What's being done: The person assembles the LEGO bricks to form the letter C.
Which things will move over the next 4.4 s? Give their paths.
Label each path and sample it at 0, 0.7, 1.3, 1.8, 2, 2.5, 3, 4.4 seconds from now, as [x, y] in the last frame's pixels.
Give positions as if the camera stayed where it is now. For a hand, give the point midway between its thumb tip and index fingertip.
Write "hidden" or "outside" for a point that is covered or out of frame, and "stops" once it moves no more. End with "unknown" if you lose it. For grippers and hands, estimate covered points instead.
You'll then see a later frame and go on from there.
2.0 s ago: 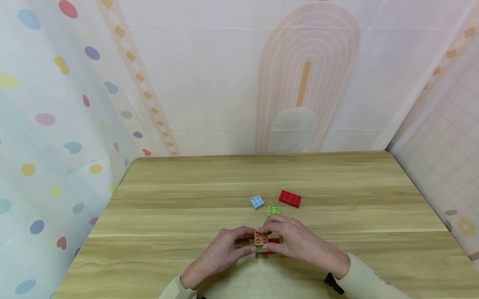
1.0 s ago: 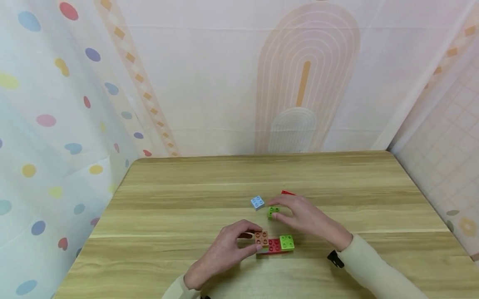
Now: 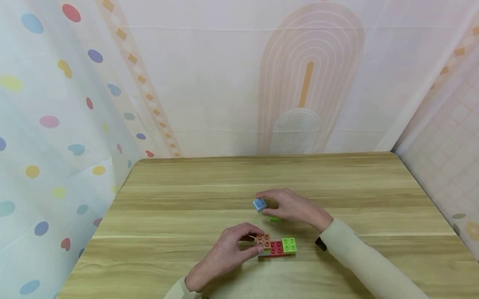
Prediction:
light blue square brick: [260, 204] [260, 205] [260, 206] [262, 202] [264, 202] [267, 204] [271, 206] [273, 217]
right hand: [248, 204] [245, 205] [247, 206] [249, 202] [251, 202] [255, 203] [258, 204] [261, 217]

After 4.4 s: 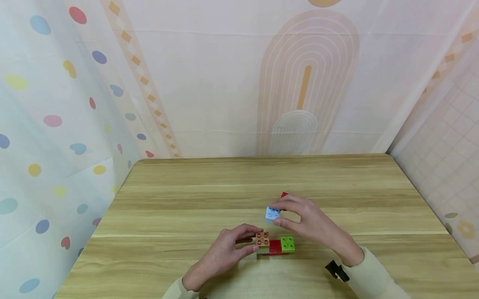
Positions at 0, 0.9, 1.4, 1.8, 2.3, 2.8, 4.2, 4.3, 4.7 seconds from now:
light blue square brick: [272, 214] [268, 224] [265, 229] [264, 232] [263, 234] stops
right hand: [260, 215] [257, 226] [253, 230] [252, 233] [250, 235] stops

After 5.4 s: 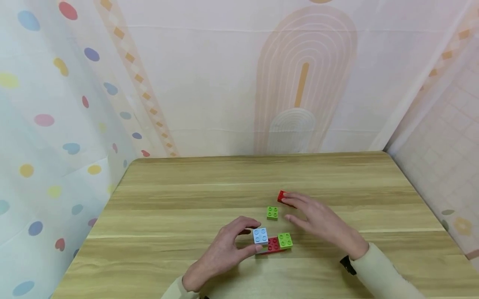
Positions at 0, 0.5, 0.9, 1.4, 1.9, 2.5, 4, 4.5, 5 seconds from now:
red rectangular brick: [284, 198] [284, 198] [287, 198] [287, 198] [290, 198] [295, 200] [294, 211] [288, 218] [284, 223]
right hand: [272, 207] [274, 198] [273, 197] [274, 198] [277, 197] [282, 199] [279, 208] [274, 215] [269, 219]

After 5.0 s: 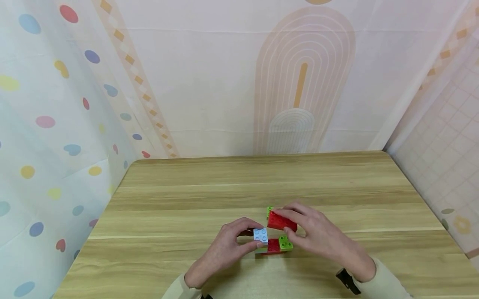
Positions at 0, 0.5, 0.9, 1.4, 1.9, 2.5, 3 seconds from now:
red rectangular brick: [282, 222] [277, 228] [275, 232] [275, 234] [275, 233] [275, 234] hidden
right hand: [268, 219] [263, 226] [260, 230] stops

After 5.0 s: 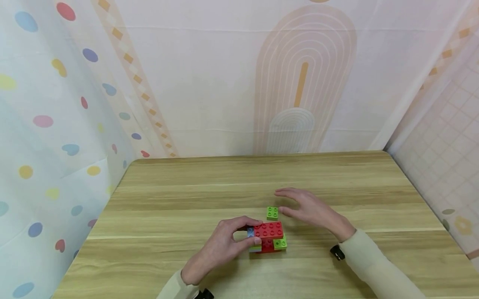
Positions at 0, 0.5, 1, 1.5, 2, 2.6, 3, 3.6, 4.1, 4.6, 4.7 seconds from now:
lime green square brick: [272, 213] [272, 213] [273, 213] [273, 213] [275, 209] [279, 208] [279, 208] [282, 210] [284, 214] [285, 219] [285, 221]
right hand: [266, 200] [260, 209] [258, 213] [259, 212] [261, 209] [264, 207] [265, 207] [267, 209] [269, 213] [270, 219] [270, 220]

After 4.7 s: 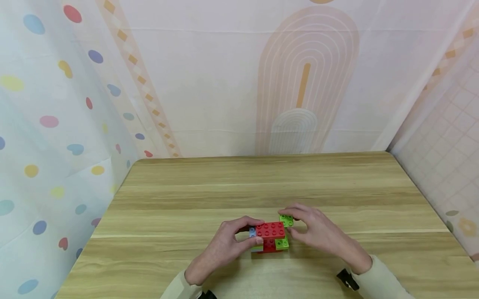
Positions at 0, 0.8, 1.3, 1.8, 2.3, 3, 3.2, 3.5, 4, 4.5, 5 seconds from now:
lime green square brick: [287, 221] [287, 228] [287, 231] [287, 231] [287, 232] [287, 232] [287, 233] [288, 233] hidden hidden hidden
right hand: [272, 220] [271, 226] [270, 231] [270, 230] [271, 230] [272, 231] [271, 231] [270, 230] [267, 222] [266, 223] unknown

